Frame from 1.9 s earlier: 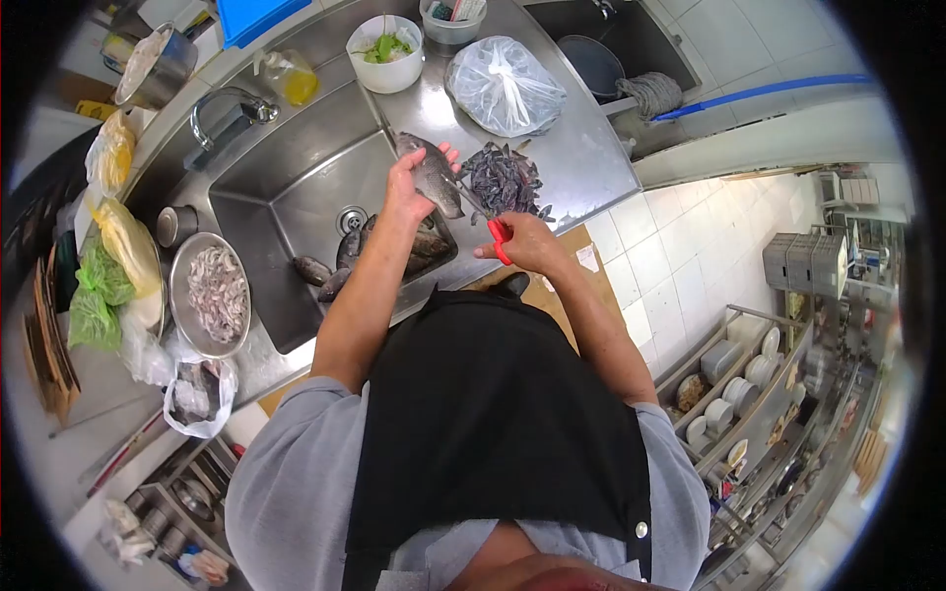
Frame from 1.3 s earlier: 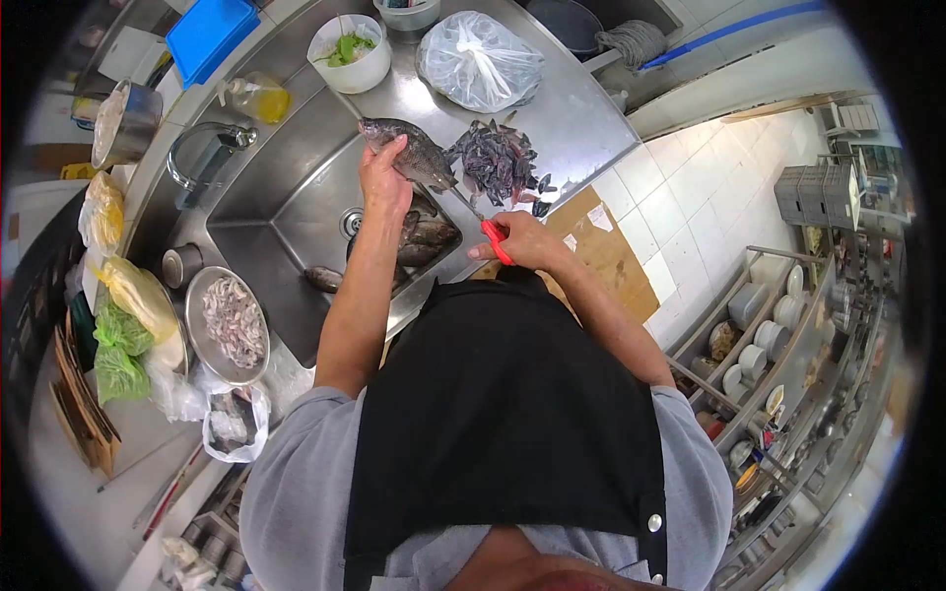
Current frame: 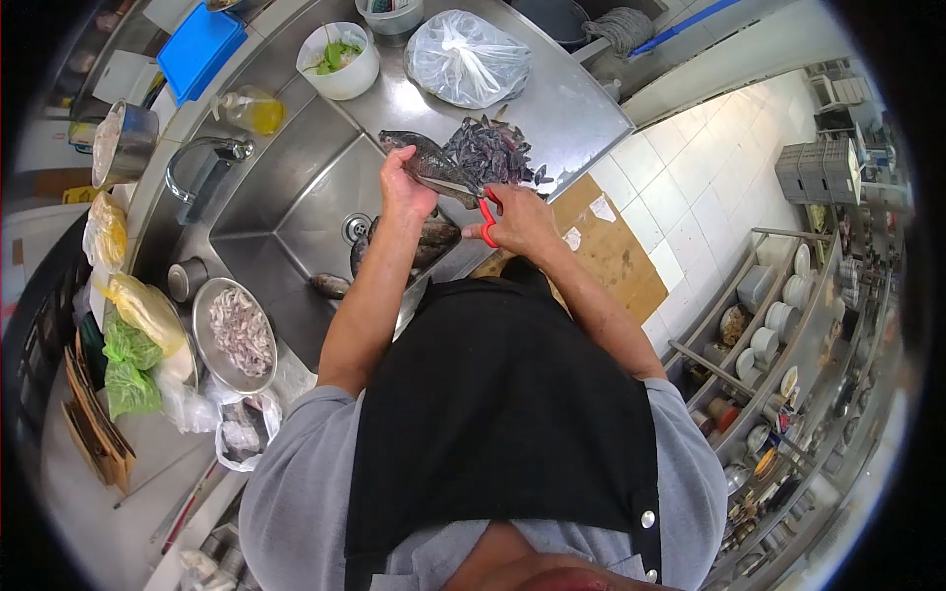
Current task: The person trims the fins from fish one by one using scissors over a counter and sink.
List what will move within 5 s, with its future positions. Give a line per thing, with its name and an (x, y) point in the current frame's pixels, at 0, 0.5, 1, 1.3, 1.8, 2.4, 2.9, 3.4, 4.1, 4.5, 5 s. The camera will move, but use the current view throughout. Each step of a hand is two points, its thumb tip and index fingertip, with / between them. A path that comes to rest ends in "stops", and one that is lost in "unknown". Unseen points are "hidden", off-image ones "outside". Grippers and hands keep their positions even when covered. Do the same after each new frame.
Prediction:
red-handled scissors: (480, 202) (491, 200) (482, 196) (481, 195) (480, 192) (495, 183) (524, 188) (500, 189) (386, 202) (398, 213) (470, 192)
gray-brown fish: (430, 163) (438, 171) (441, 179) (446, 183) (450, 190) (472, 196) (402, 225) hidden hidden hidden hidden
gray fish with pinkish belly: hidden hidden hidden hidden hidden hidden hidden hidden hidden (245, 413) (214, 371)
left hand: (405, 147)/(417, 138) (411, 152)/(423, 143) (423, 161)/(435, 151) (427, 165)/(439, 155) (434, 176)/(441, 163) (466, 179)/(463, 164) (403, 200)/(395, 197) (300, 362)/(294, 361) (259, 423)/(243, 417) (251, 414)/(241, 407) (195, 392)/(190, 371)
right hand: (467, 237)/(493, 196) (470, 234)/(502, 207) (467, 233)/(496, 204) (466, 233)/(496, 205) (464, 230)/(495, 204) (487, 218)/(513, 194) (516, 214)/(521, 196) (483, 205)/(489, 186) (372, 223)/(388, 204) (383, 230)/(403, 222) (455, 215)/(468, 197)

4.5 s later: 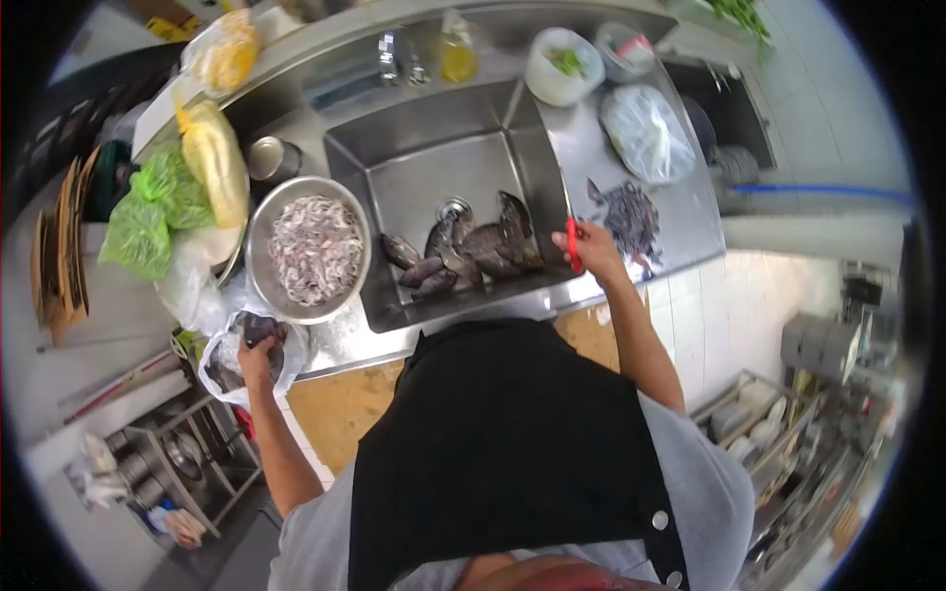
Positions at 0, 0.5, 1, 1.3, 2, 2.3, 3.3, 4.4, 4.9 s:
red-handled scissors: (571, 229) (629, 245) (638, 272) (661, 266) (671, 267) (679, 265) (650, 256) (659, 276) (660, 255)
gray fish with pinkish belly: (263, 337) (307, 277) (598, 216) (635, 217) (648, 222) (649, 218) (642, 243) (619, 233) (618, 229)
left hand: (270, 340)/(260, 327) (270, 290)/(274, 261) (566, 210)/(581, 197) (611, 205)/(630, 197) (614, 213)/(639, 201) (616, 209)/(640, 196) (626, 225)/(643, 221) (623, 243)/(619, 224) (625, 238)/(617, 218)
right hand: (554, 236)/(563, 238) (614, 258)/(621, 247) (633, 310)/(645, 276) (654, 302)/(669, 272) (664, 300)/(677, 273) (671, 300)/(684, 273) (638, 283)/(653, 268) (649, 304)/(657, 276) (650, 289)/(663, 264)

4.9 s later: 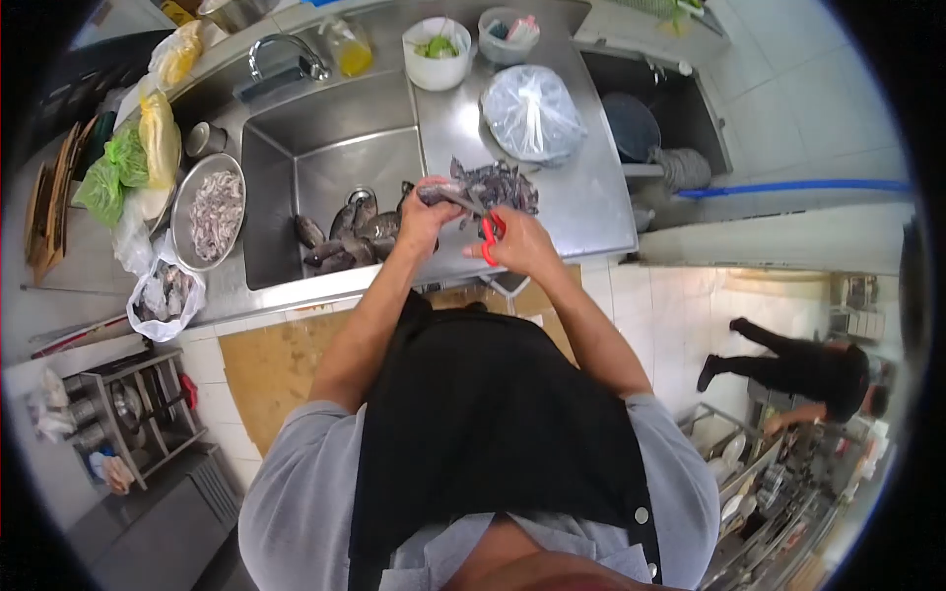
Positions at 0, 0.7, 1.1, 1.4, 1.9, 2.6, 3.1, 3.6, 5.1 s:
red-handled scissors: (486, 219) (487, 233) (505, 246) (511, 251) (518, 250) (504, 233) (499, 237) (496, 233) (458, 243)
gray fish with pinkish belly: (448, 195) (459, 218) (457, 203) (453, 194) (444, 188) (462, 217) (456, 229) (458, 229) (421, 193)
left hand: (456, 204)/(449, 184) (465, 236)/(466, 212) (455, 210)/(453, 190) (433, 187)/(434, 178) (434, 181)/(432, 166) (443, 200)/(445, 193) (444, 216)/(440, 204) (450, 217)/(445, 203) (405, 173)/(412, 172)
right hand: (467, 254)/(498, 232) (468, 254)/(497, 250) (487, 267)/(509, 267) (495, 279)/(520, 266) (503, 277)/(532, 267) (491, 262)/(515, 237) (488, 269)/(511, 243) (480, 262)/(505, 243) (439, 248)/(447, 255)

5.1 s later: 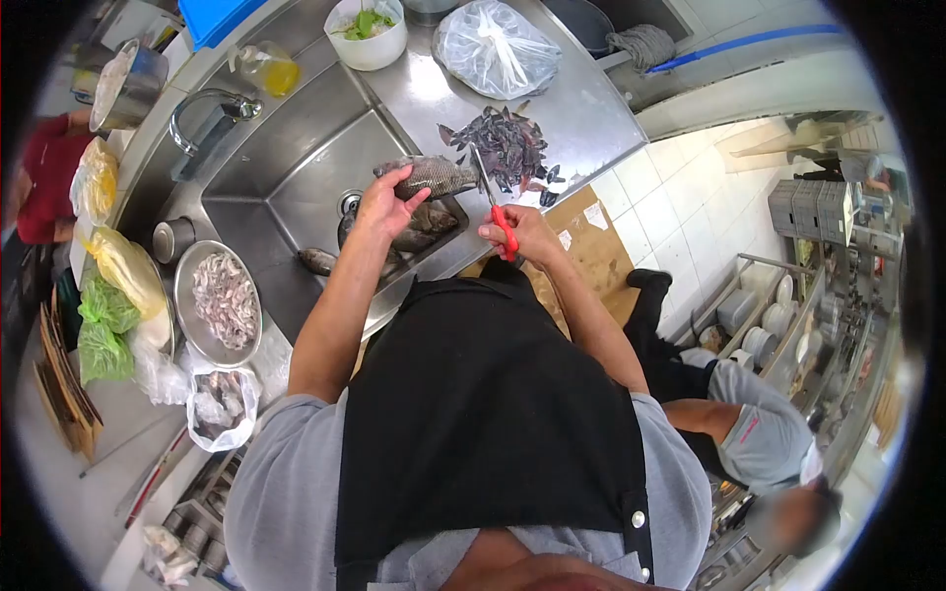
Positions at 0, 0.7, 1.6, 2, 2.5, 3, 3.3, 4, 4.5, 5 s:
red-handled scissors: (495, 211) (513, 210) (471, 212) (473, 194) (466, 153) (474, 186) (507, 202) (495, 224) (492, 210) (490, 206)
gray fish with pinkish belly: (430, 177) (417, 155) hidden hidden hidden hidden hidden hidden hidden hidden
dark striped fish: hidden hidden (434, 154) (452, 137) (459, 120) (468, 148) (454, 160) (418, 159) (426, 164) (433, 175)
left hand: (405, 165)/(410, 161) (396, 134)/(404, 135) (392, 139)/(416, 130) (390, 127)/(425, 119) (394, 110)/(432, 99) (405, 134)/(437, 126) (434, 151)/(435, 139) (410, 158)/(385, 138) (415, 161)/(393, 141) (419, 169)/(409, 147)
right hand: (480, 226)/(487, 228) (493, 230)/(511, 233) (460, 251)/(489, 218) (459, 232)/(488, 197) (453, 186)/(483, 156) (458, 214)/(487, 199) (482, 217)/(507, 219) (479, 254)/(512, 248) (470, 240)/(503, 227) (475, 236)/(504, 212)

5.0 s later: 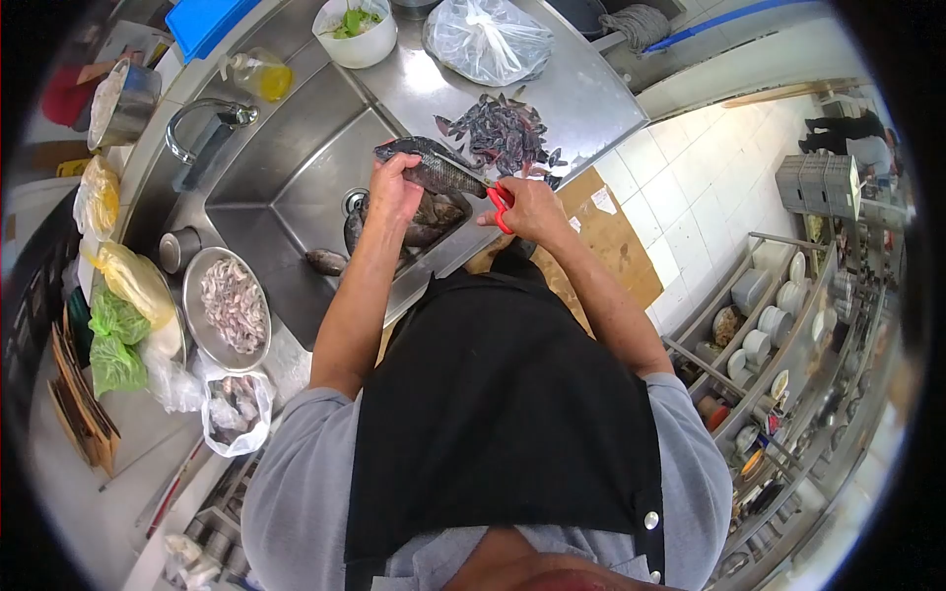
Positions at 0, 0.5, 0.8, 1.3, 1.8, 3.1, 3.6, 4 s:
red-handled scissors: (491, 192) (505, 175) (521, 165) (525, 156) (532, 170) (376, 191) (363, 193) (389, 212)
dark striped fish: (432, 165) (458, 167) (479, 160) (490, 163) (468, 182) hidden hidden hidden
left hand: (417, 160)/(405, 139) (443, 162)/(425, 137) (468, 159)/(446, 133) (482, 161)/(467, 139) (463, 164)/(456, 149) (235, 383)/(226, 383) (223, 377)/(216, 373) (215, 382)/(219, 381)
right hand: (477, 224)/(505, 198) (499, 213)/(523, 186) (515, 201)/(535, 174) (526, 194)/(540, 164) (531, 202)/(549, 182) (372, 221)/(379, 195) (357, 223)/(370, 198) (383, 243)/(397, 221)

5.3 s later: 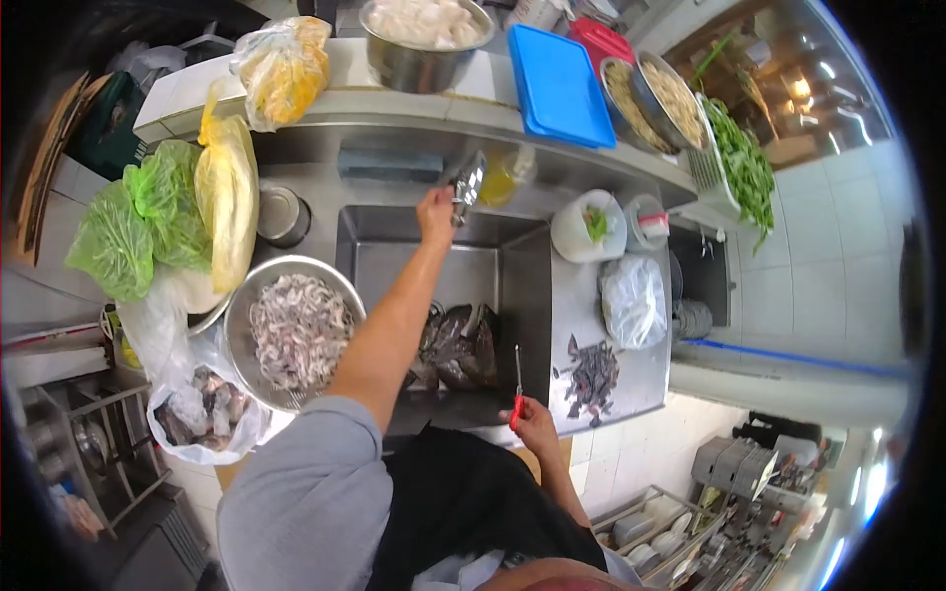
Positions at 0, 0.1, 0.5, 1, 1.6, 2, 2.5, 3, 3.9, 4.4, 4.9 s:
red-handled scissors: (519, 397) (506, 382) (452, 309) (506, 388) (505, 423) (468, 423) (423, 424) (411, 430) (440, 422) (409, 439) (409, 451)
left hand: (447, 186)/(451, 193) (446, 200)/(446, 203) (438, 228)/(437, 235) (460, 258)/(458, 258) (355, 426)/(346, 427) (189, 436)/(184, 432) (210, 421)/(196, 402) (179, 432)/(171, 412) (177, 428)/(161, 412) (150, 416)/(153, 413) (206, 396)/(209, 380)
right hand: (502, 413)/(511, 403) (489, 394)/(499, 387) (445, 310)/(451, 306) (494, 409)/(504, 390) (495, 445)/(502, 419) (460, 445)/(471, 417) (408, 445)/(426, 422) (401, 451)/(418, 427) (425, 441)/(442, 419) (392, 454)/(413, 439) (386, 464)/(412, 449)

